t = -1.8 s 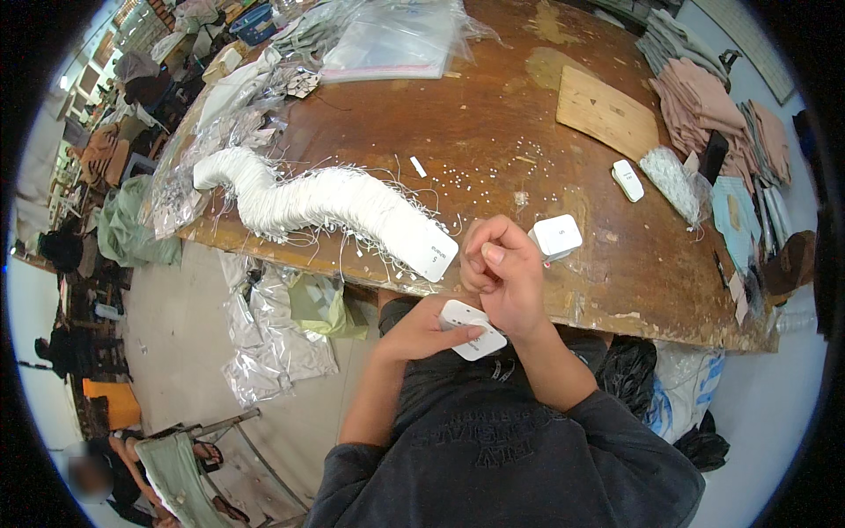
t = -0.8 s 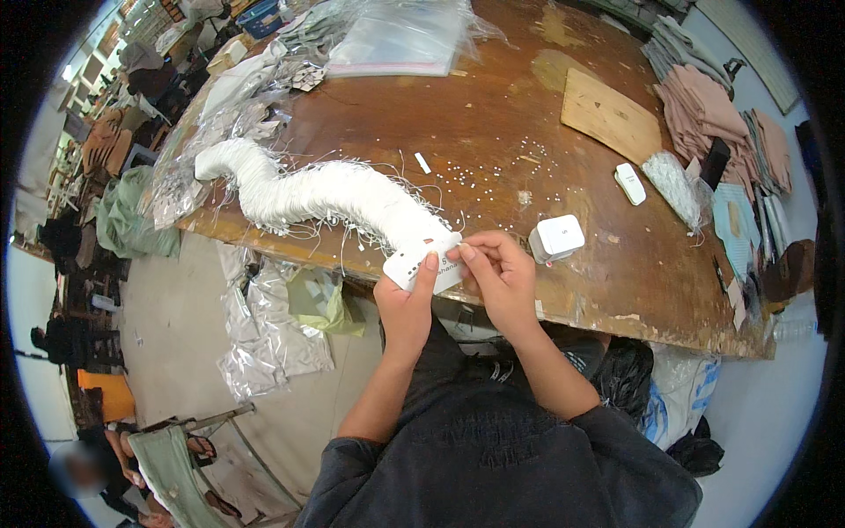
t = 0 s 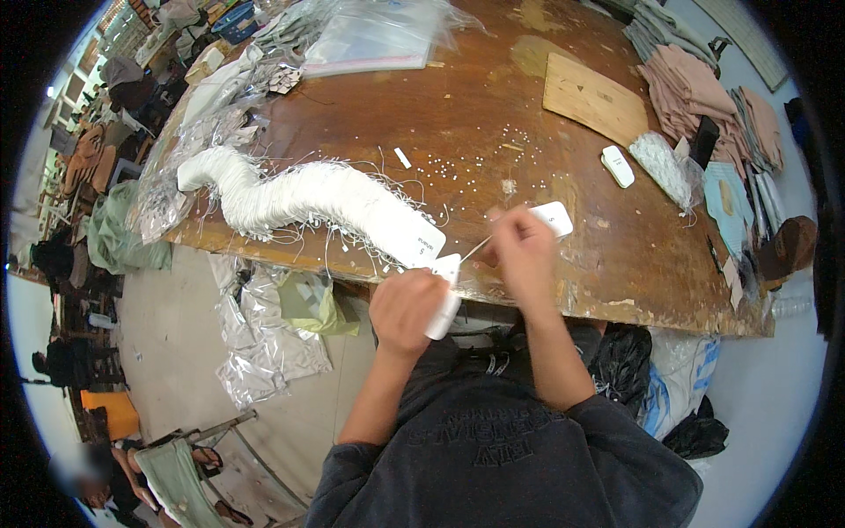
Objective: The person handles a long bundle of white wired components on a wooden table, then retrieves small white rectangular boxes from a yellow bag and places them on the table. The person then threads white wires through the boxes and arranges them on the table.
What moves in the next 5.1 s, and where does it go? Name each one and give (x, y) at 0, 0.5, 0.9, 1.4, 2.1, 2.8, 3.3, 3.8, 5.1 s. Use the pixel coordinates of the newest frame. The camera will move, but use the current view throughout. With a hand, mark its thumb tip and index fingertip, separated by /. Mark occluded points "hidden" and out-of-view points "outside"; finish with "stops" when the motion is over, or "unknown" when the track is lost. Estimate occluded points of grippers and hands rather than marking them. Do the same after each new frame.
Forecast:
clear bag of white tag strings: (665, 169) (665, 169) (665, 169) (665, 169) (665, 169) (660, 167) (658, 216) (665, 208) (657, 210)
white hang tag: (446, 269) (431, 247) (419, 245) (413, 237) stops
white hang tag: (442, 315) (410, 252) (438, 303) (429, 292) (467, 287) (590, 281) (589, 284) (584, 304) (501, 271)
left hand: (439, 285)/(442, 278) (422, 243)/(412, 236) (438, 302)/(439, 287) (429, 294)/(428, 277) (476, 281)/(475, 273) (591, 284)/(593, 275) (588, 288)/(595, 276) (587, 305)/(594, 297) (504, 273)/(502, 257)
right hand: (480, 225)/(487, 229) (439, 275)/(446, 247) (434, 265)/(436, 248) (437, 265)/(434, 254) (481, 276)/(479, 261) (682, 211)/(683, 206) (630, 260)/(635, 257) (640, 242)/(643, 237) (655, 266)/(659, 264)

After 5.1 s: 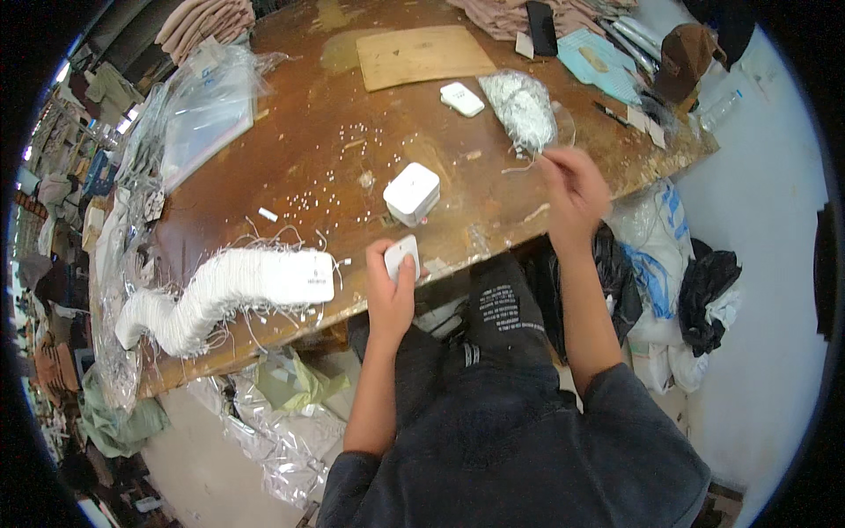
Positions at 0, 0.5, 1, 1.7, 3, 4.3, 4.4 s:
thick stack of white tags: (412, 194) (412, 194) (412, 194) (412, 194) (412, 194) (408, 186) (398, 173)
white hang tag: (403, 257) (398, 250) (404, 252) (335, 270) (314, 274) stops
white tag string: (539, 160) (406, 236) (398, 215) (357, 237) stops
left hand: (406, 258)/(397, 245) (407, 247)/(389, 235) (414, 258)/(405, 247) (353, 283)/(344, 258) (337, 276)/(297, 261) (418, 213)/(397, 172) (404, 198)/(382, 161)
right hand: (539, 158)/(542, 154) (413, 241)/(418, 240) (416, 238)/(417, 236) (457, 209)/(460, 208) (448, 232)/(452, 231) (456, 147)/(459, 126) (448, 126)/(449, 105)

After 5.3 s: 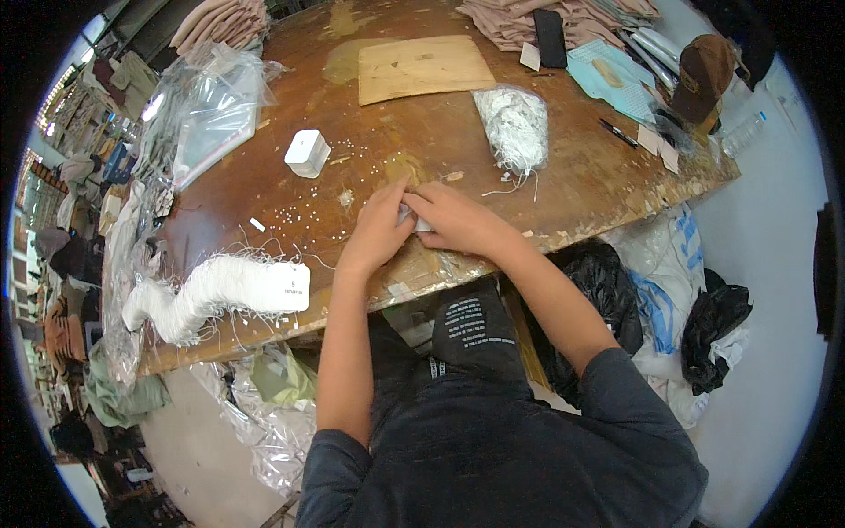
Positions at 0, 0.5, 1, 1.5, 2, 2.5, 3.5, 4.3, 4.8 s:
thin stack of white tags: (415, 218) (385, 213) (350, 244) (353, 249) (357, 262) (431, 284) (369, 259) (363, 241) (355, 253)
white hang tag: hidden hidden hidden (378, 242) (370, 242) (413, 244) (376, 226) stops
left hand: (411, 213)/(405, 179) (392, 216)/(379, 198) (353, 242)/(354, 223) (378, 247)/(368, 234) (380, 253)/(370, 244) (424, 280)/(433, 258) (368, 262)/(386, 240) (370, 240)/(376, 229) (377, 247)/(369, 235)
right hand: (422, 236)/(407, 204) (494, 205)/(492, 197) (409, 259)/(402, 246) (390, 235)/(392, 232) (385, 236)/(389, 235) (431, 227)/(438, 238) (389, 235)/(378, 223) (391, 235)/(394, 231) (384, 231)/(387, 229)

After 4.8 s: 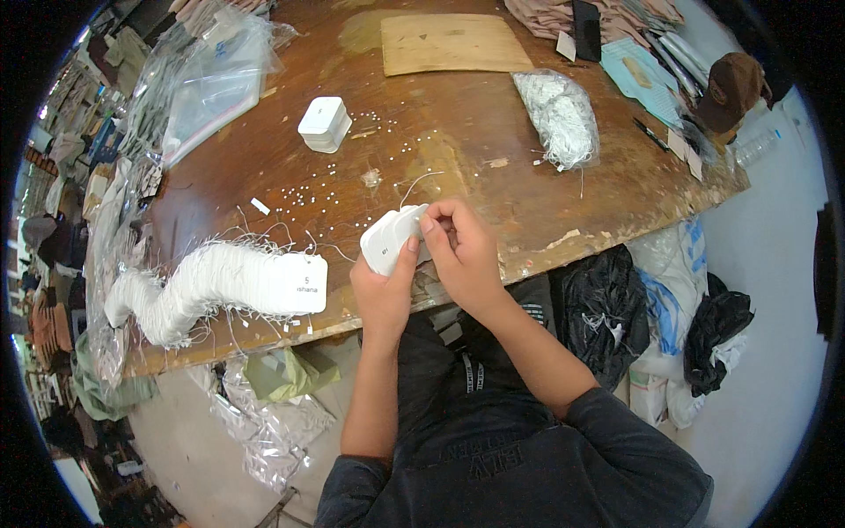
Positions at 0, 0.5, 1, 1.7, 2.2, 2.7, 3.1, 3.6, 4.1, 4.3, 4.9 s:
thin stack of white tags: (384, 244) (371, 251) (446, 265) (387, 245) (382, 246) (389, 231) (354, 236) (348, 240) (347, 245) (348, 248) (448, 268)
white hang tag: (412, 228) (396, 237) (432, 220) (416, 197) stops
white hang tag: hidden hidden hidden hidden hidden hidden (395, 215) (389, 207) (383, 219) (386, 221) (448, 221)
left hand: (411, 238)/(398, 223) (408, 242)/(391, 226) (438, 258)/(440, 236) (405, 232)/(394, 223) (410, 238)/(405, 223) (393, 226)/(396, 211) (383, 228)/(362, 210) (376, 228)/(366, 215) (387, 230)/(370, 211) (390, 232)/(374, 214) (446, 259)/(448, 237)
right hand: (423, 221)/(426, 218) (420, 221)/(426, 217) (450, 221)/(447, 226) (533, 164)/(535, 155) (425, 238)/(414, 227) (440, 222)/(453, 227) (416, 236)/(411, 229) (420, 223)/(421, 224) (420, 221)/(424, 221) (420, 217)/(424, 217) (478, 193)/(452, 209)

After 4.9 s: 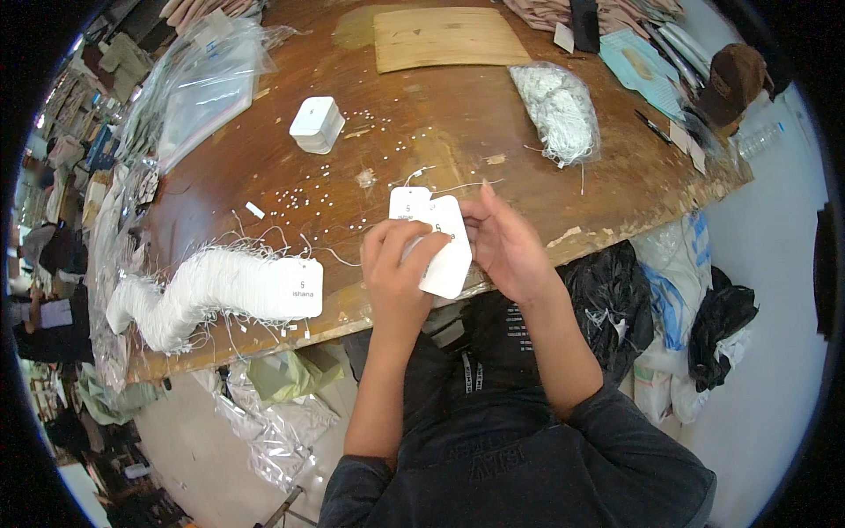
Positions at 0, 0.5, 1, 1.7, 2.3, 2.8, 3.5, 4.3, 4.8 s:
thin stack of white tags: (445, 269) (326, 250) (401, 245) (408, 264) (370, 235) (347, 243) (345, 258) (410, 274) (345, 243)
white hang tag: (441, 224) (405, 220) (405, 212) stops
white hang tag: hidden hidden hidden hidden (387, 227) (391, 220) (391, 229) (430, 256) (425, 239)
left hand: (443, 260)/(445, 238) (350, 226)/(340, 218) (422, 242)/(424, 230) (426, 267)/(432, 255) (372, 232)/(384, 211) (379, 230)/(370, 210) (383, 237)/(376, 226) (437, 264)/(431, 245) (355, 240)/(361, 218)
right hand: (474, 192)/(448, 209) (558, 161)/(571, 171) (463, 229)/(465, 229) (431, 260)/(406, 243) (491, 214)/(498, 225) (424, 224)/(422, 217) (421, 230)/(425, 231) (513, 175)/(521, 181) (530, 157)/(524, 148)

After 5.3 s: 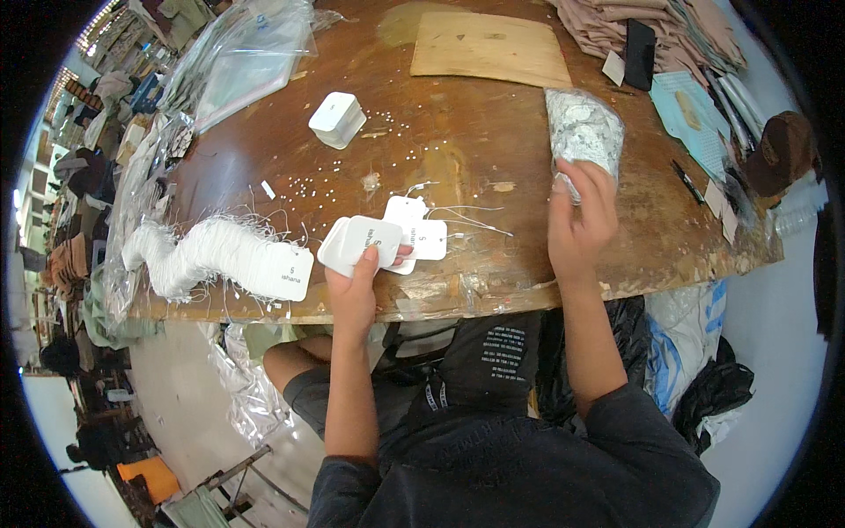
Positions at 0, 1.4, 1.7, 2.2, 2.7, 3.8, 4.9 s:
thin stack of white tags: (342, 247) (342, 252) (354, 265) (360, 273) (364, 282) (343, 250) (380, 261)
white hang tag: (371, 243) (387, 234) (396, 241) (398, 246) (403, 250) (392, 232) (397, 224)
left hand: (370, 240)/(375, 228) (381, 245)/(372, 224) (390, 255)/(378, 238) (397, 263)/(378, 242) (400, 264)/(386, 251) (350, 239)/(356, 225) (390, 261)/(409, 245)
right hand: (575, 188)/(570, 177) (414, 232)/(417, 235) (415, 230)/(419, 234) (418, 229)/(421, 229) (419, 232)/(420, 229) (566, 182)/(567, 172) (410, 238)/(417, 217)

